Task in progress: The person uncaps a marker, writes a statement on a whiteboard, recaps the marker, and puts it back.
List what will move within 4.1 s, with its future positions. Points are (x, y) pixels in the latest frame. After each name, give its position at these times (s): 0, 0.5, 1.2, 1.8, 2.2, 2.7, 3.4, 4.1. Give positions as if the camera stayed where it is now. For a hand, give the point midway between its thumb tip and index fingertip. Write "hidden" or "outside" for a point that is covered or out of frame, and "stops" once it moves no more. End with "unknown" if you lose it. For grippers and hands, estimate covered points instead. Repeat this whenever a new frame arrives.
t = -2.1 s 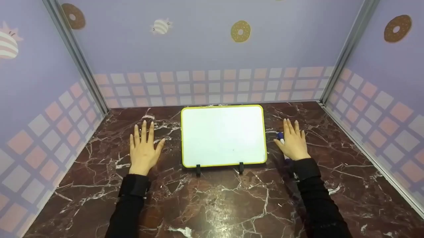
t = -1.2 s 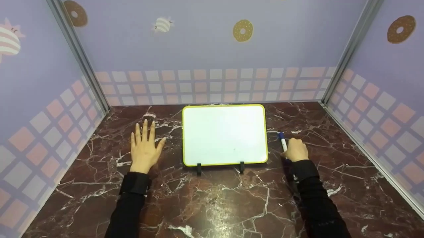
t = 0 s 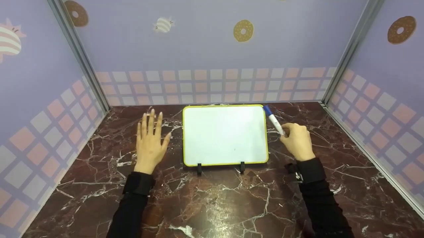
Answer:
white whiteboard marker: (276, 124) (241, 147) (226, 155) (233, 147) (236, 145) (235, 145) (235, 145) (227, 152)
blue marker cap: (268, 110) (223, 141) (213, 154) (201, 143) (173, 141) (162, 163) (160, 166) (159, 169)
left hand: (164, 121) (207, 142) (210, 150) (198, 142) (171, 139) (158, 159) (157, 164) (217, 149)
right hand: (280, 129) (246, 149) (235, 154) (241, 145) (244, 143) (244, 144) (243, 144) (234, 149)

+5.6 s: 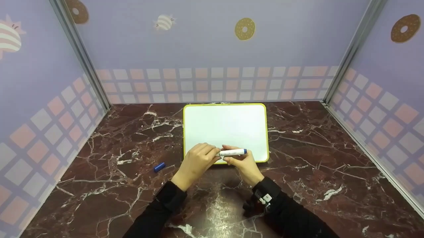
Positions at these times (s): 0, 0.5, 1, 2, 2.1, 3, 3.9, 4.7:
white whiteboard marker: (228, 153) (227, 151) (232, 144) (211, 131) (211, 131) (212, 136) (216, 134) (219, 138)
left hand: (218, 151) (213, 144) (178, 131) (184, 141) stops
right hand: (221, 149) (227, 146) (226, 138) (203, 126) (203, 127) (205, 132) (209, 129) (213, 133)

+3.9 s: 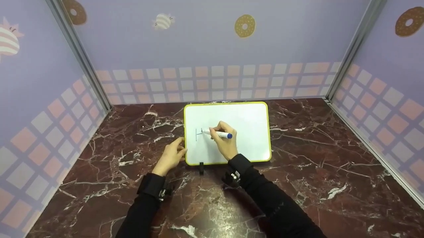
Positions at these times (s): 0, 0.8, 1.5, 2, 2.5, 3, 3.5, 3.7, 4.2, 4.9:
white whiteboard marker: (217, 134) (221, 138) (220, 139) (228, 136) (226, 131) (229, 139) (230, 130) (231, 131) (235, 137) (239, 138)
right hand: (210, 129) (215, 133) (213, 134) (221, 130) (219, 126) (224, 134) (224, 125) (224, 126) (231, 132) (235, 133)

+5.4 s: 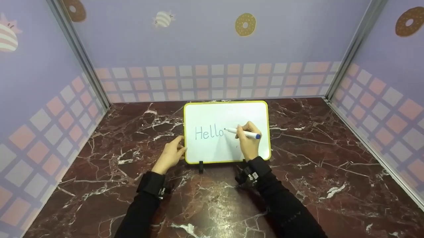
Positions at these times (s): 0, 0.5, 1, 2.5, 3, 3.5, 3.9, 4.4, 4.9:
white whiteboard marker: (242, 132) (249, 134) (249, 133) (254, 133) (259, 132) (260, 132) (258, 133) (265, 132) (265, 132)
right hand: (238, 127) (244, 129) (243, 129) (251, 129) (255, 127) (257, 128) (255, 129) (262, 127) (262, 127)

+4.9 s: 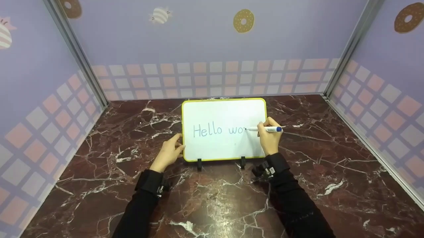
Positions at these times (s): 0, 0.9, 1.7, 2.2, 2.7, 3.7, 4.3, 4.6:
white whiteboard marker: (264, 129) (269, 126) (269, 128) (276, 127) (274, 127) (276, 126) (281, 124) (281, 126)
right hand: (260, 124) (265, 121) (266, 124) (272, 123) (271, 124) (274, 123) stops

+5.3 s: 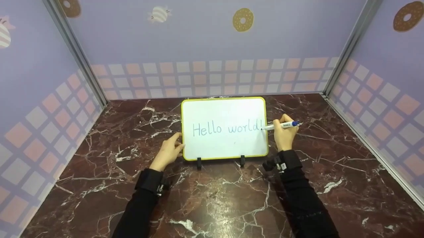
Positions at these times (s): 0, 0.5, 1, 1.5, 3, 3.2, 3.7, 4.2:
white whiteboard marker: (280, 126) (293, 120) (299, 122) (298, 122) (256, 128) (255, 129) stops
blue marker cap: hidden hidden hidden (161, 140) (229, 134) stops
left hand: (182, 137) (175, 136) (162, 159) (161, 139) (228, 132) (229, 132) stops
right hand: (277, 122) (290, 115) (296, 116) (294, 117) (253, 123) (251, 124) (247, 124) (243, 123)

